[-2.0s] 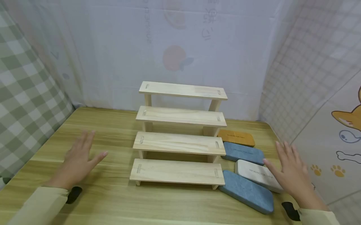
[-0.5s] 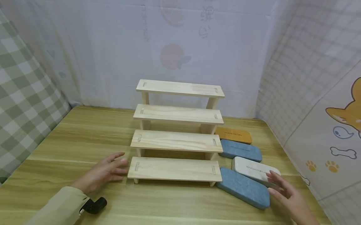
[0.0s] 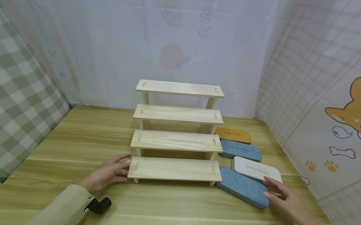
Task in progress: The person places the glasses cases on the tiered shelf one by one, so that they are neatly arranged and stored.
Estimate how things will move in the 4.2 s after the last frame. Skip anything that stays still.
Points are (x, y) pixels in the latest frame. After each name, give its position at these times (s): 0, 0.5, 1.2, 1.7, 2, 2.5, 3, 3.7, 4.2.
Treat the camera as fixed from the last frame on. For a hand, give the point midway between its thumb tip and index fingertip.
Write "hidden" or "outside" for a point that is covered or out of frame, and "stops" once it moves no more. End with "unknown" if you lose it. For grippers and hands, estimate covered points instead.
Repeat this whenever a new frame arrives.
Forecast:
blue glasses case: (243, 187) (243, 187) (243, 187) (243, 187) (244, 186) (249, 186) (260, 177) (260, 147) (250, 124)
left hand: (132, 160) (135, 163) (137, 165) stops
right hand: (269, 186) (264, 190) (261, 195) (262, 194) (264, 193) (270, 190) (281, 184) (283, 153) (272, 130)

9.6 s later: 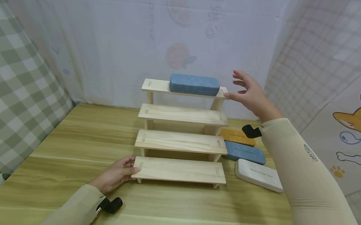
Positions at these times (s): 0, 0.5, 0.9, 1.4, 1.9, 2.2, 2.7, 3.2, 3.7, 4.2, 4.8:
white glasses case: (260, 175) (260, 175) (260, 175) (260, 175) (260, 175) (260, 175) (260, 175) (260, 175) (261, 175) (262, 175) (270, 165)
right hand: (233, 80) (253, 94) (270, 108) (280, 126) (285, 145) (285, 155) (283, 170) (282, 177) (280, 179) (283, 179) (288, 172)

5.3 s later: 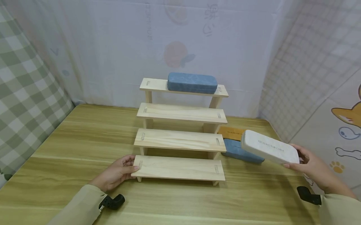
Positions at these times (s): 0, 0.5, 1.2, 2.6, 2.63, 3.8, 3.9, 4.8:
white glasses case: (270, 148) (260, 130) (234, 118) (199, 109) (198, 109) (192, 109) stops
right hand: (290, 154) (279, 137) (254, 122) (217, 112) (216, 112) (211, 108) (211, 108) (230, 113)

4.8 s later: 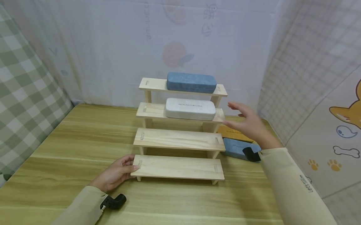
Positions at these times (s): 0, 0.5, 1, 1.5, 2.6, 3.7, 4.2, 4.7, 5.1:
blue glasses case with lettering: (240, 149) (240, 149) (240, 149) (240, 149) (242, 148) (246, 146) (249, 143) (248, 142) (241, 142)
right hand: (229, 112) (246, 125) (257, 136) (260, 144) (259, 153) (264, 152) (269, 149) (271, 148) (264, 147)

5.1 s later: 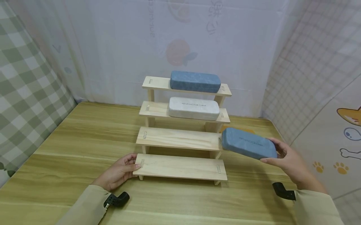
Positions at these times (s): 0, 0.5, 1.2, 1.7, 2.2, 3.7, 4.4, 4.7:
blue glasses case with lettering: (249, 144) (232, 141) (214, 137) (202, 136) (196, 136) (192, 136) stops
right hand: (268, 148) (253, 145) (233, 139) (222, 138) (214, 136) (211, 136) (213, 136) (221, 136)

